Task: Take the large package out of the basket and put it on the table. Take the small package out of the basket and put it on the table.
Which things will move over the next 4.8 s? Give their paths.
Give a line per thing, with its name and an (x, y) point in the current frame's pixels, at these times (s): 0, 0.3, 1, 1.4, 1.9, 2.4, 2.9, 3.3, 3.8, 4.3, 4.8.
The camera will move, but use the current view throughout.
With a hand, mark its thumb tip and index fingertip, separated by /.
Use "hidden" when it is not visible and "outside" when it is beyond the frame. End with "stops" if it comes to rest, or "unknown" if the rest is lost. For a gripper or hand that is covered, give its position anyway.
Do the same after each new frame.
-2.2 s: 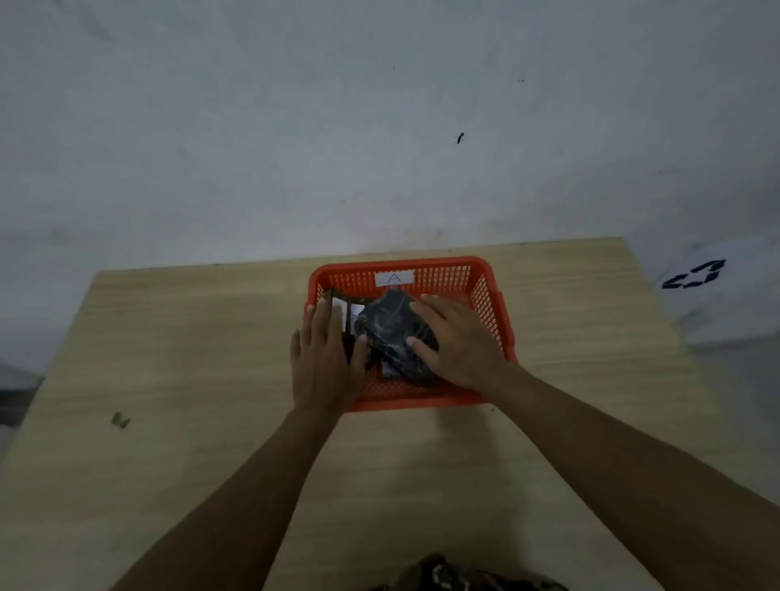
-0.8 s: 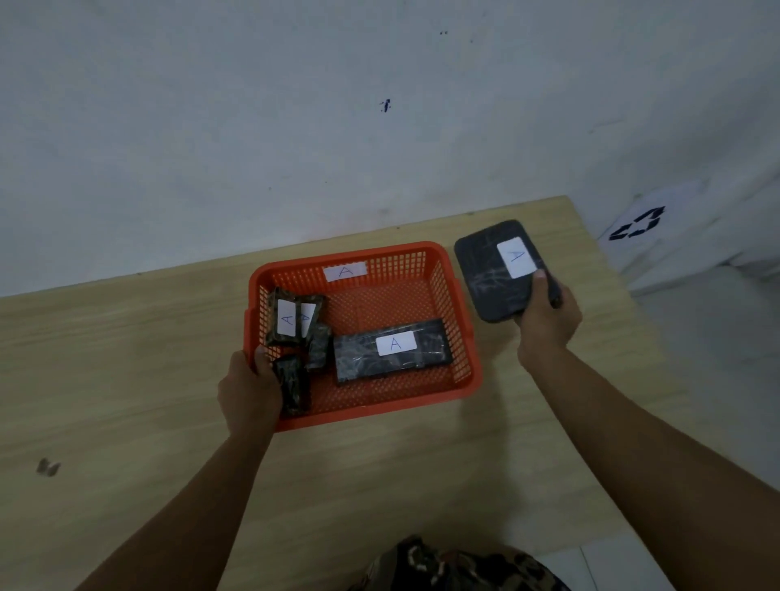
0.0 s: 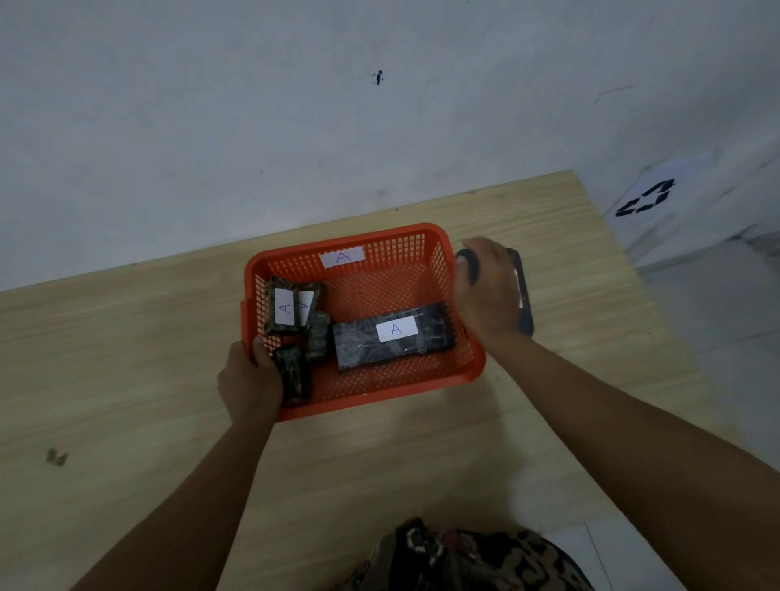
small dark labeled package: (317, 335) (317, 335) (324, 320) (334, 221) (348, 231) (354, 236) stops
small black package with square label: (292, 374) (292, 374) (292, 374) (292, 374) (292, 374) (292, 374) (297, 371) (305, 358) (332, 369) (364, 472) (376, 458)
right hand: (463, 258)/(464, 244) (328, 301)/(335, 302) (322, 302)/(321, 291) (347, 210)/(338, 195) (361, 225)/(362, 219) (297, 308)/(296, 306) (293, 397)/(281, 348) (301, 386)/(283, 343) (343, 358)/(326, 356) (366, 472)/(364, 448) (355, 411)/(363, 404)

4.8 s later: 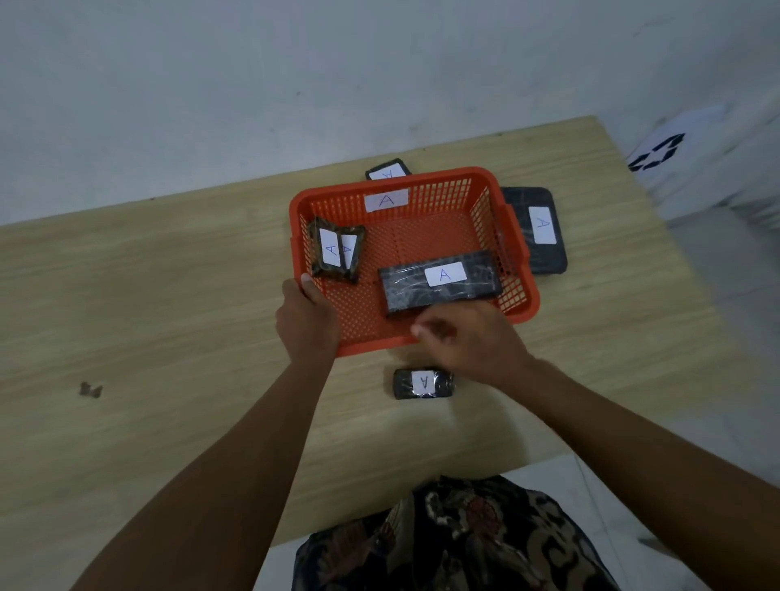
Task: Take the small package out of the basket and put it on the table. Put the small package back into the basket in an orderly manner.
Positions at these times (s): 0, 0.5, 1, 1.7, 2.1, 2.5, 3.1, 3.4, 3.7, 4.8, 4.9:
long black package: (440, 281) (437, 284) (453, 258) (469, 254) stops
small olive labeled package: (328, 247) (328, 247) (328, 247) (330, 250) (336, 265) (344, 280) (409, 296) (411, 251) (413, 237) (420, 237) (420, 237)
right hand: (416, 328)/(420, 324) (423, 307)/(414, 252) (433, 241)/(448, 214) (323, 265)/(329, 223) (332, 265)/(325, 205) (343, 281)/(329, 234) (414, 295)/(394, 257) (411, 249)/(404, 220) (408, 258)/(400, 213) (335, 256)/(354, 233) (345, 262)/(353, 252)

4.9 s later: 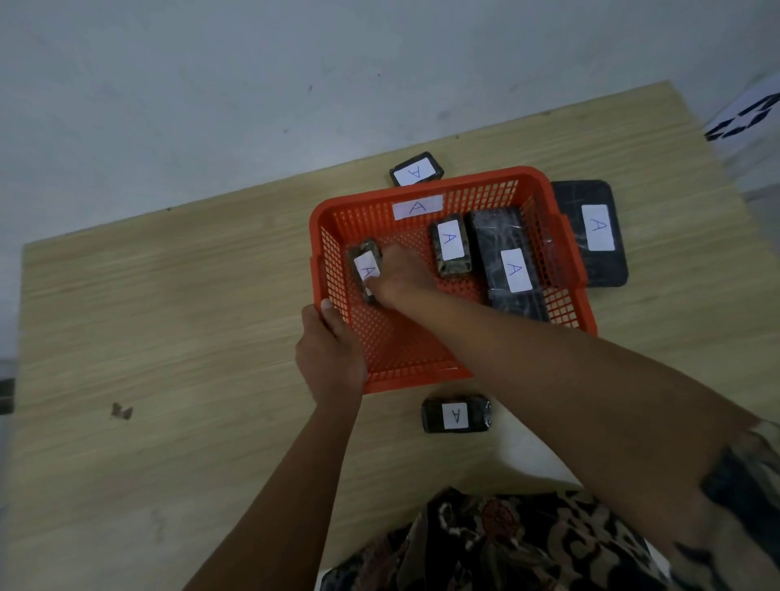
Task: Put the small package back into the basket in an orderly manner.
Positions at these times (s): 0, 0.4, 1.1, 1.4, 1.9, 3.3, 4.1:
small black package with square label: (456, 414) (456, 414) (456, 414) (456, 414) (453, 418) (419, 242) (429, 242)
small olive labeled package: (368, 269) (419, 294) (462, 316) (460, 309) (474, 313) stops
left hand: (322, 300)/(329, 320) (324, 302)/(330, 322) (322, 305)/(330, 324) (324, 306)/(330, 324) (324, 306)/(327, 321) (422, 246)/(421, 255) (418, 199)/(410, 215)
right hand: (368, 277)/(377, 264) (418, 298)/(424, 284) (466, 311)/(460, 288) (459, 321)/(457, 296) (450, 405)/(449, 397) (463, 205)/(453, 186) (456, 181)/(456, 185)

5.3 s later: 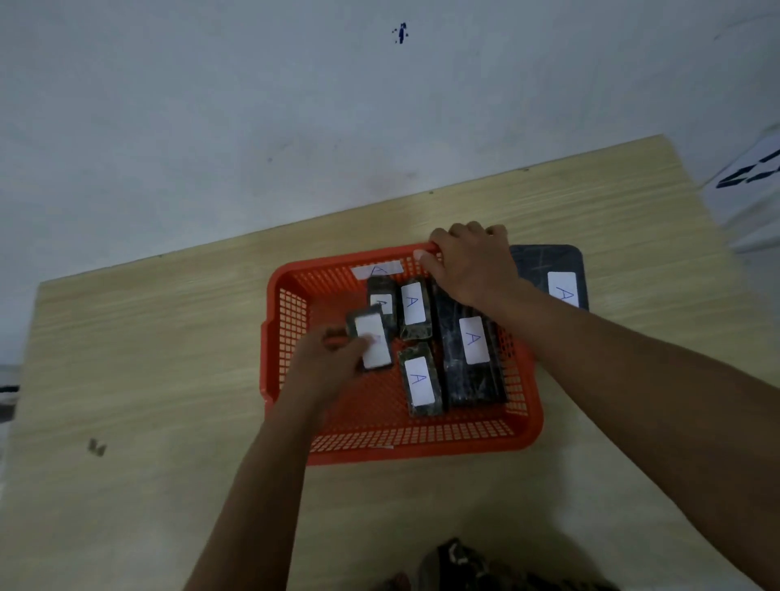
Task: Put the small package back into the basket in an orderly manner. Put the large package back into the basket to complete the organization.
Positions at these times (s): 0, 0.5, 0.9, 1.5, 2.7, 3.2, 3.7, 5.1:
large flat black package: (551, 283) (551, 283) (551, 283) (544, 300) (341, 340) (336, 344) stops
small dark labeled package: (372, 339) (388, 363) stops
left hand: (370, 335)/(363, 332) (385, 357)/(386, 370) (391, 356)/(384, 374) (366, 346)/(341, 321) (265, 340)/(283, 351) (265, 340)/(278, 356) stops
right hand: (422, 249)/(438, 242) (432, 251)/(440, 241) (432, 252)/(435, 234) (538, 313)/(578, 321) (343, 340)/(365, 307) (339, 362)/(342, 325) (333, 349)/(348, 313) (318, 409)/(318, 343)

